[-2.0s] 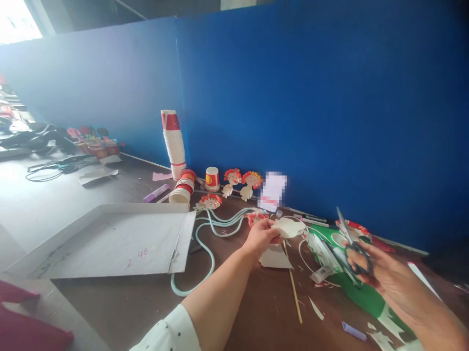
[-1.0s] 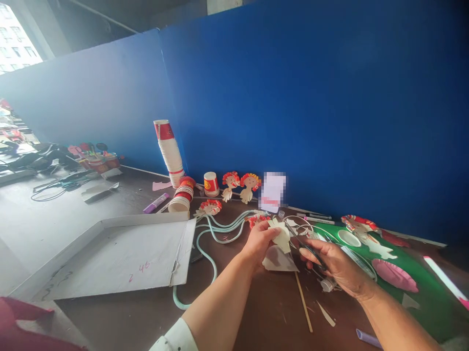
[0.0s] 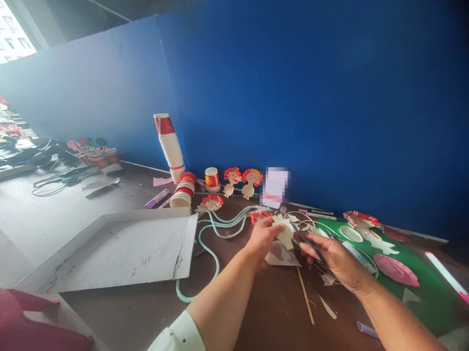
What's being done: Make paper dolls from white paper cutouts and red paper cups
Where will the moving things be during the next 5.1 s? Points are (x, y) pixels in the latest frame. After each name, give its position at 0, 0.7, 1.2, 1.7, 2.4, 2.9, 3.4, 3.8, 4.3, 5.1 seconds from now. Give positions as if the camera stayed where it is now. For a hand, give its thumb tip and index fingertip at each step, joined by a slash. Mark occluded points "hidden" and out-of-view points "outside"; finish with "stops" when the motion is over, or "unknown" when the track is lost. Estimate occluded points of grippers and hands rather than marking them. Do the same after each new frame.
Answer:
white paper doll body cutout: (284, 231) (283, 230) (281, 229) (280, 227) (278, 224) (279, 225) stops
right hand: (301, 243)/(293, 237) (301, 243)/(301, 252) (301, 243)/(307, 256) (302, 243)/(303, 254) (302, 245)/(309, 261) (304, 247)/(298, 250) (305, 249)/(301, 254) (305, 252)/(302, 254) (304, 254)/(302, 256) (302, 255)/(304, 258)

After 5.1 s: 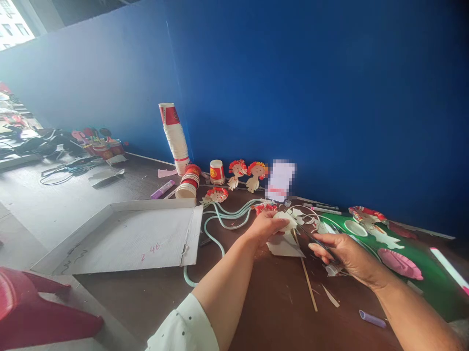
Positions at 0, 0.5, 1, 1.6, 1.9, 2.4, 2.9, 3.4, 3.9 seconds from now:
black-handled scissors: (312, 239) (311, 239) (311, 239) (311, 227) (318, 221) (317, 221) (316, 221) (316, 221) (324, 224)
right hand: (308, 246)/(308, 250) (307, 245)/(302, 241) (307, 246)/(309, 252) (311, 233)/(302, 227) (309, 229)/(307, 218) (309, 228)/(307, 219) (308, 230)/(306, 221) (307, 231)/(306, 219) (321, 230)/(329, 228)

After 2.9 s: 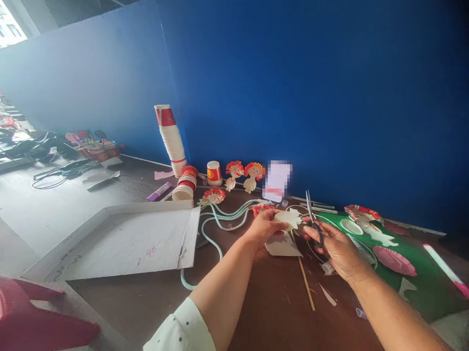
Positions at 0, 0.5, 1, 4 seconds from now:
black-handled scissors: (312, 220) (312, 220) (321, 224) (351, 241)
white paper doll body cutout: (288, 219) (287, 218) (286, 217) (295, 211)
left hand: (293, 225)/(286, 216) (291, 220)/(285, 217) (287, 220)/(284, 215) (299, 217)/(287, 216)
right hand: (305, 230)/(303, 220) (304, 231)/(303, 219) (318, 229)/(326, 227) unknown

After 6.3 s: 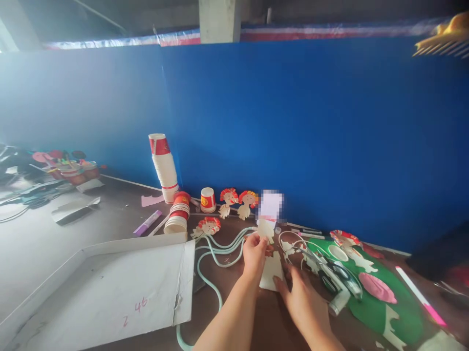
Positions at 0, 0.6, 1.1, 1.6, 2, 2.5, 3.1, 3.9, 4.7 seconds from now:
white paper doll body cutout: (265, 231) (282, 245) (290, 251) (286, 253) (267, 242) (270, 243) (275, 261) (286, 268) (291, 269)
left hand: (268, 236)/(265, 240) (283, 249)/(276, 255) (291, 256)/(282, 261) (286, 251)/(278, 256) (268, 238)/(263, 244) (269, 243)/(267, 246) (275, 262)/(271, 268) (286, 272)/(284, 275) (258, 246)/(251, 241)
right hand: (281, 276)/(284, 267) (290, 273)/(288, 262) (295, 266)/(300, 255) (292, 267)/(294, 256) (274, 287)/(265, 280) (275, 282)/(266, 276) (288, 275)/(282, 268) (295, 269)/(295, 260) (297, 269)/(296, 260)

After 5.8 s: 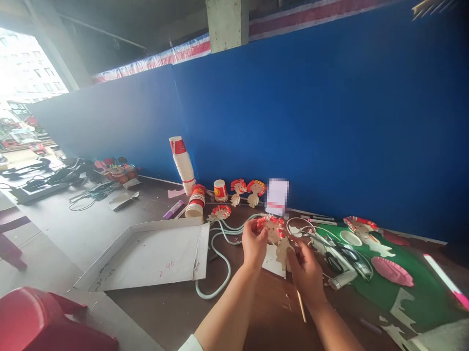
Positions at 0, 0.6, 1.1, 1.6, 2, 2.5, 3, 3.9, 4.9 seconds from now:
doll head with red fringed headdress: (272, 229) (269, 234) (287, 234) (284, 233) (285, 235) (287, 236) (288, 237) stops
left hand: (267, 227)/(260, 221) (265, 232)/(259, 228) (274, 232)/(275, 235) (287, 245)/(281, 248) (285, 242)/(280, 247) (283, 241)/(278, 245) (282, 242)/(276, 245) (281, 240)/(280, 243) (284, 240)/(281, 238)
right hand: (289, 248)/(289, 237) (280, 251)/(281, 245) (292, 245)/(290, 246) (289, 247)/(289, 249) (288, 247)/(287, 249) (289, 244)/(288, 246) (288, 245)/(287, 247) (287, 245)/(286, 246) (286, 245)/(284, 242)

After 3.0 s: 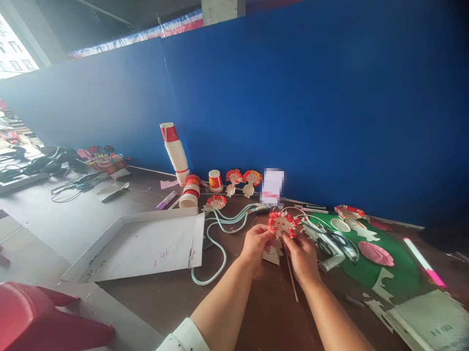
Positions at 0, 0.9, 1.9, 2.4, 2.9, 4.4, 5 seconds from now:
left hand: (278, 229)/(271, 233) (277, 227)/(275, 230) (280, 227)/(276, 226) (275, 229)/(269, 228) (269, 224)/(267, 226) (266, 227)/(265, 223) (262, 225)/(264, 220)

